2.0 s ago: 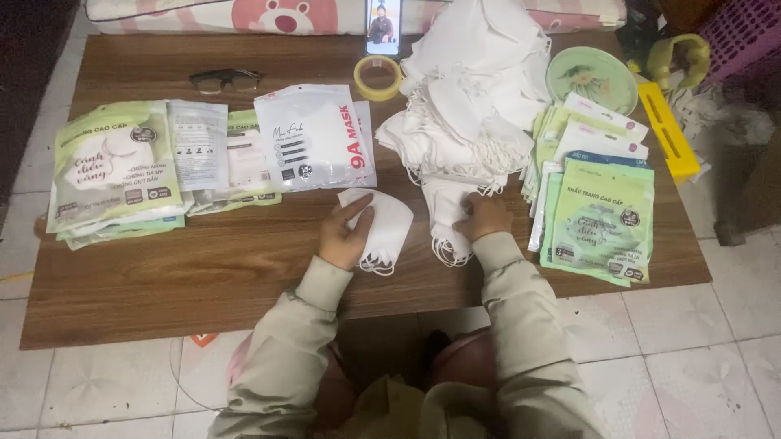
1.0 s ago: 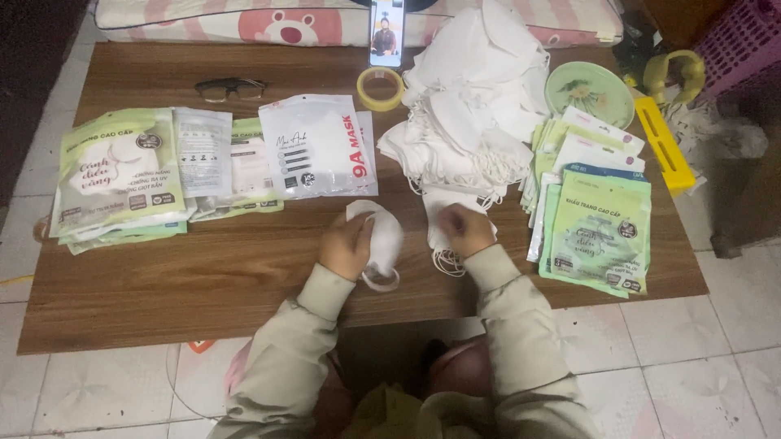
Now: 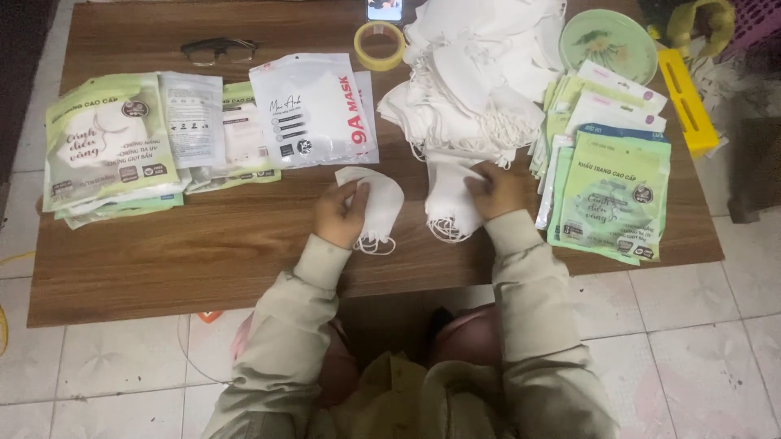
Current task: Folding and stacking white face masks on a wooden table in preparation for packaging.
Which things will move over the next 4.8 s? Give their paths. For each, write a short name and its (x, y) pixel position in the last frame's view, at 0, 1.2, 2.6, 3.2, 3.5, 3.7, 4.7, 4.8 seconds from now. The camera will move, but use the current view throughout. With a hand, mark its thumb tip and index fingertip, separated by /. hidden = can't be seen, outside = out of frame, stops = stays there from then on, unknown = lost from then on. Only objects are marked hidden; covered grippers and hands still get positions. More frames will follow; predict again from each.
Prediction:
white face mask: (453, 193) (401, 221) hidden hidden hidden hidden hidden hidden
small bunch of white face masks: hidden (460, 179) (481, 162) (471, 165) (472, 161) (469, 172) (462, 178) hidden
right hand: (466, 184)/(468, 172) (417, 199)/(420, 188) (480, 169)/(497, 147) (483, 162)/(494, 150) (491, 150)/(496, 141) (485, 158)/(489, 145) (474, 170)/(489, 154) (488, 165)/(495, 159)

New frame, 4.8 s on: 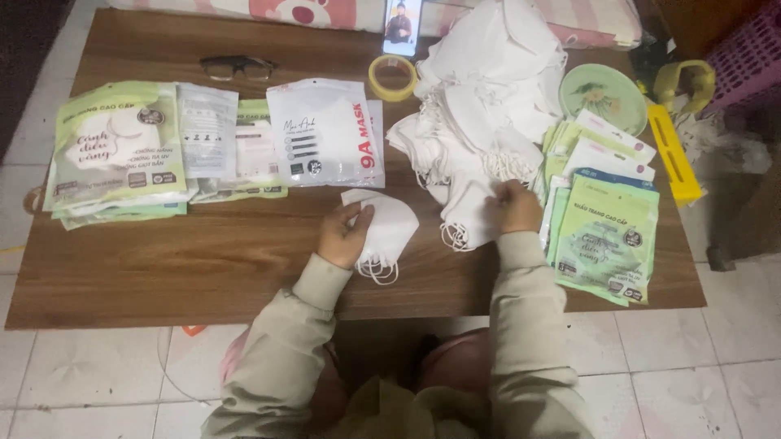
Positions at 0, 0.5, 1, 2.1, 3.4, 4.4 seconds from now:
stack of white face masks: (386, 228) (384, 230) (392, 245) (393, 235) (397, 240) (412, 248)
white face mask: (471, 210) (434, 241) (404, 248) hidden hidden hidden
white face mask: hidden hidden (475, 204) (468, 203) (402, 241) hidden
left hand: (370, 208)/(371, 207) (381, 210)/(378, 207) (393, 214)/(392, 215) (381, 209)/(380, 209) (389, 212)/(388, 212) (400, 220)/(396, 221)
right hand: (491, 199)/(498, 194) (427, 212)/(432, 198) (401, 222)/(405, 213) (467, 213)/(489, 188) (405, 225)/(412, 220) (482, 197)/(491, 186)

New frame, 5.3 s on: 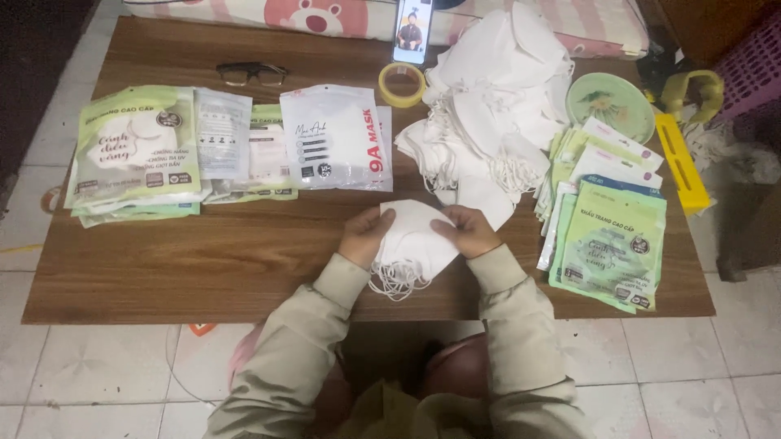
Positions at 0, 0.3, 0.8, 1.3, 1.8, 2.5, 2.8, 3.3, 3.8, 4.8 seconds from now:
stack of white face masks: (412, 243) (401, 238) (356, 204) (373, 213) (381, 218) (375, 217) (376, 218) (371, 216) (388, 236) (378, 245)
small bunch of white face masks: hidden hidden (397, 258) (470, 209) (466, 211) (461, 208) (461, 208) hidden hidden hidden
white face mask: hidden hidden hidden hidden hidden hidden (461, 203) (471, 204) (400, 238) hidden
left hand: (395, 212)/(395, 209) (381, 210)/(377, 209) (319, 182)/(327, 178) (336, 189)/(340, 185) (350, 194)/(353, 189) (352, 194)/(355, 189) (356, 197)/(356, 194) (350, 198)/(352, 199) (378, 207)/(380, 204) (364, 235)/(373, 221)
right hand: (428, 221)/(430, 219) (431, 210)/(429, 210) (391, 254)/(410, 224) (490, 209)/(505, 189) (480, 213)/(496, 194) (478, 204)/(493, 183) (469, 205)/(487, 184) (494, 186)/(501, 184) (409, 214)/(415, 209) (399, 213)/(404, 200)

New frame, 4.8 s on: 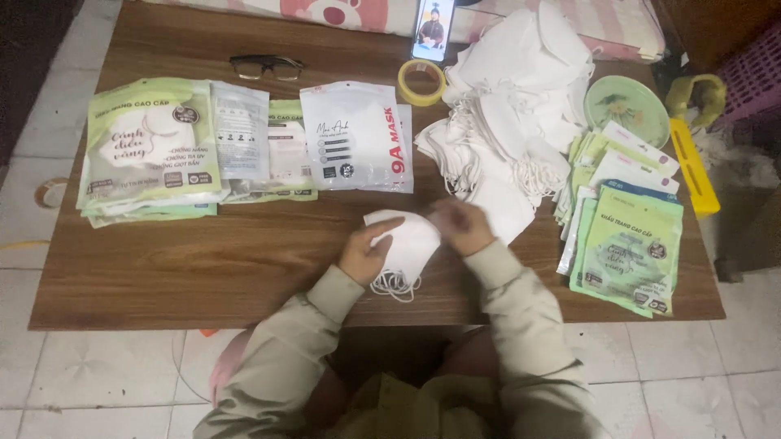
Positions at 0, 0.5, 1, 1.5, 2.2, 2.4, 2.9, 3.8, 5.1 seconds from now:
stack of white face masks: (405, 248) (417, 236) (409, 247) (395, 249) (393, 245) (394, 246) (397, 236) (406, 245) (394, 241)
white face mask: (500, 205) (485, 213) (494, 213) (406, 252) hidden hidden hidden hidden hidden
white face mask: hidden hidden hidden (489, 217) (489, 217) (485, 215) (474, 231) (411, 253) hidden
white face mask: hidden hidden hidden hidden hidden hidden hidden (492, 205) (466, 232)
left hand: (390, 236)/(401, 223) (399, 228)/(406, 209) (407, 233)/(405, 219) (401, 218)/(391, 221) (383, 219)/(383, 217) (379, 219)/(380, 217) (387, 212)/(389, 210) (399, 223)/(393, 222) (386, 217)/(385, 215)
right hand: (426, 215)/(431, 201) (488, 216)/(508, 200) (503, 205)/(515, 201) (404, 245)/(407, 211) (489, 222)/(517, 203) (487, 216)/(512, 201) (476, 205)/(480, 198) (455, 211)/(456, 202) (466, 225)/(475, 201)

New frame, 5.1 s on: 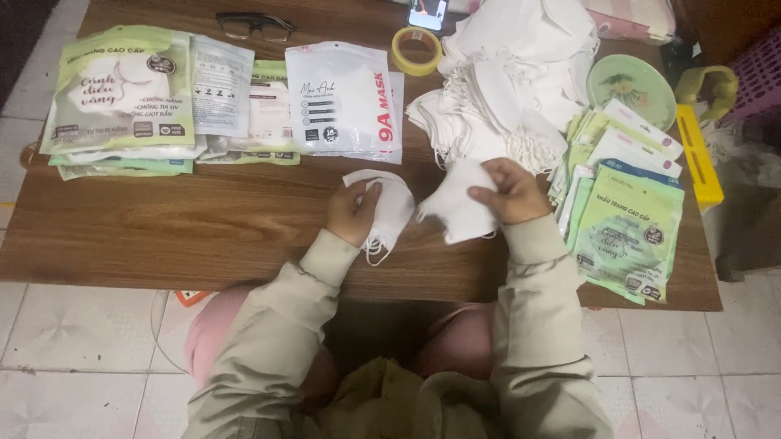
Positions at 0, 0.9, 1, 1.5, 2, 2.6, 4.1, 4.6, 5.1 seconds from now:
stack of white face masks: (387, 211) (402, 227) (403, 226) (405, 225) (400, 222) (393, 220) (405, 225) (404, 225) (399, 222)
white face mask: (463, 201) (409, 229) (407, 228) hidden hidden hidden hidden hidden hidden
white face mask: hidden (489, 184) (489, 184) (469, 181) (477, 179) (414, 217) hidden hidden hidden
white face mask: hidden hidden hidden hidden hidden (493, 179) (466, 177) (464, 176) (476, 182)
left hand: (379, 184)/(378, 184) (398, 198)/(401, 200) (400, 199)/(393, 202) (409, 199)/(389, 198) (396, 197)/(382, 195) (392, 186)/(387, 187) (390, 194)/(385, 195) (392, 193)/(392, 195) (397, 192)/(381, 193)
right hand: (463, 192)/(473, 168) (405, 213)/(412, 204) (416, 200)/(419, 194) (474, 189)/(494, 172) (481, 179)/(500, 161) (425, 203)/(428, 197) (473, 180)/(489, 161) (469, 183)/(485, 157) (486, 165)/(493, 159)

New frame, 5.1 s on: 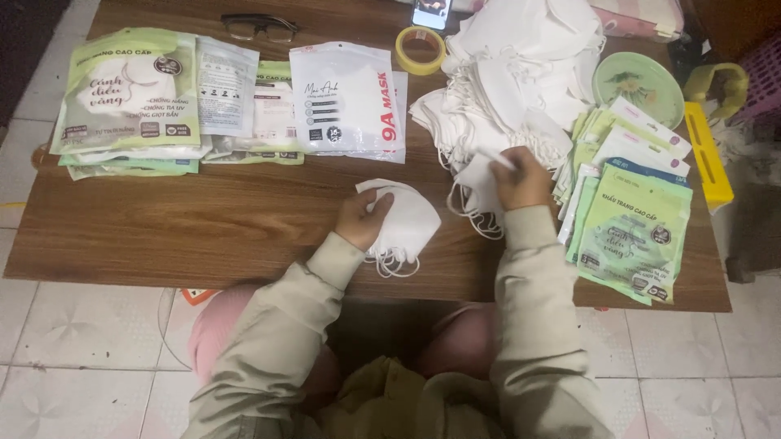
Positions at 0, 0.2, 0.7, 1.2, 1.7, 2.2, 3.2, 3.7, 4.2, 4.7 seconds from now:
white face mask: (481, 183) (468, 210) (419, 235) hidden hidden hidden hidden hidden hidden hidden
white face mask: hidden hidden (489, 190) (489, 190) (487, 189) (485, 190) (407, 228) hidden hidden hidden
white face mask: hidden hidden hidden hidden hidden hidden hidden (485, 186) (477, 188) (413, 226)
left hand: (403, 194)/(386, 194) (399, 194)/(384, 194) (404, 200)/(404, 202) (406, 204)/(400, 201) (400, 205)/(392, 200) (390, 193)/(389, 190) (391, 194)/(393, 193) (388, 190)/(387, 187) (381, 186)/(383, 182) (403, 194)/(403, 198)
right hand: (491, 166)/(499, 160) (476, 184)/(484, 169) (416, 210)/(422, 203) (475, 175)/(476, 168) (487, 193)/(508, 169) (493, 171)/(501, 168) (470, 176)/(472, 168) (489, 184)/(504, 165) (495, 168)/(503, 160) (415, 202)/(421, 199)

